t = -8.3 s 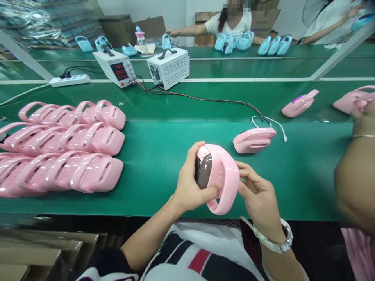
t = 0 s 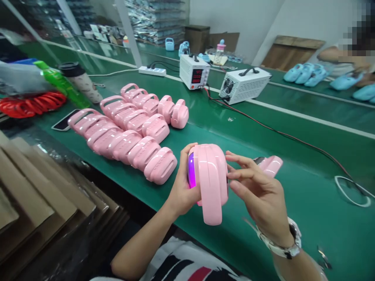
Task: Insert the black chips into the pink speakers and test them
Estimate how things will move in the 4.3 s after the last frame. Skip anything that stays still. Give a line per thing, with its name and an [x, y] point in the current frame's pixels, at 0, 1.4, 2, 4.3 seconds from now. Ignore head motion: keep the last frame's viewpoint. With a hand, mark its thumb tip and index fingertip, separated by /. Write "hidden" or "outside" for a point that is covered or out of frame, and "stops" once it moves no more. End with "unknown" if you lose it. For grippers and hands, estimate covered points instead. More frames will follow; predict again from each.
pink speaker with handle: [208, 180] outside outside outside
pink speaker with handle: [269, 166] [273, 167] [316, 218] outside
left hand: [220, 182]/[202, 146] [278, 166]/[260, 161] [307, 204]/[285, 191] unknown
right hand: [229, 182]/[229, 177] outside [359, 267]/[357, 272] [370, 270]/[349, 222]

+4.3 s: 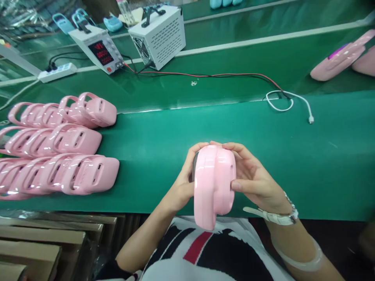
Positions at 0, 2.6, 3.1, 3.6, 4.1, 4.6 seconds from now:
pink speaker with handle: [214, 182] [217, 179] [218, 181] [217, 181] [206, 170] [175, 169]
right hand: [227, 184]/[223, 148] [231, 179]/[227, 150] [231, 180]/[228, 152] [230, 181]/[229, 152] [225, 170]/[227, 148] [189, 166]/[190, 170]

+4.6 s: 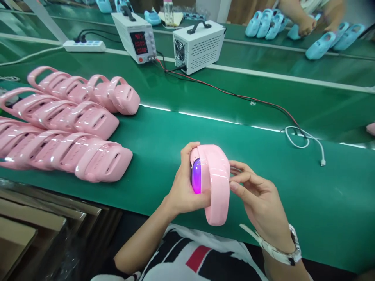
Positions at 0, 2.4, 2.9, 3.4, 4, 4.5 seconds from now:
pink speaker with handle: [210, 181] [37, 190] [206, 148] [323, 139] [262, 188] [200, 178]
right hand: [228, 182]/[229, 186] [52, 196]/[81, 150] [230, 154]/[238, 114] [350, 145]/[346, 117] [290, 200]/[291, 150] [216, 177]/[211, 154]

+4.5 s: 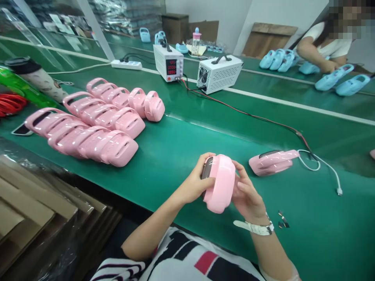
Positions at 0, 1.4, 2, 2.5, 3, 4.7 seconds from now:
pink speaker with handle: [219, 181] [232, 178] [253, 175] [254, 180] [245, 177] [242, 189]
small black chip: hidden [247, 185] hidden hidden hidden [258, 195]
left hand: [220, 180]/[215, 157] [232, 176]/[235, 156] [253, 183]/[245, 145] [253, 187]/[245, 152] [243, 188]/[236, 154] [249, 189]/[235, 165]
right hand: [235, 181]/[230, 162] [249, 180]/[245, 159] [288, 192]/[282, 197] [298, 205]/[290, 204] [259, 189]/[253, 193] [259, 191]/[261, 200]

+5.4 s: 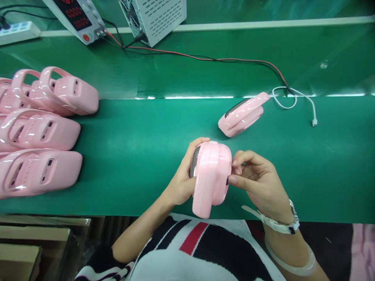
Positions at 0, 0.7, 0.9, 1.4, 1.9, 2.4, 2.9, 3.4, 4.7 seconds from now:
pink speaker with handle: [211, 176] [210, 173] [211, 173] [211, 174] [213, 176] [214, 177] [213, 178] [213, 178] [230, 167]
left hand: [216, 178]/[208, 142] [215, 174]/[206, 142] [217, 177]/[206, 141] [216, 177]/[206, 143] [219, 181]/[210, 144] [220, 182]/[210, 144] [219, 183]/[209, 144] [219, 183]/[209, 144] [236, 175]/[220, 132]
right hand: [224, 178]/[234, 169] [222, 175]/[234, 170] [223, 175]/[235, 172] [222, 178]/[235, 175] [225, 179]/[242, 181] [225, 180]/[242, 181] [224, 182]/[243, 184] [224, 184]/[243, 183] [252, 170]/[251, 177]

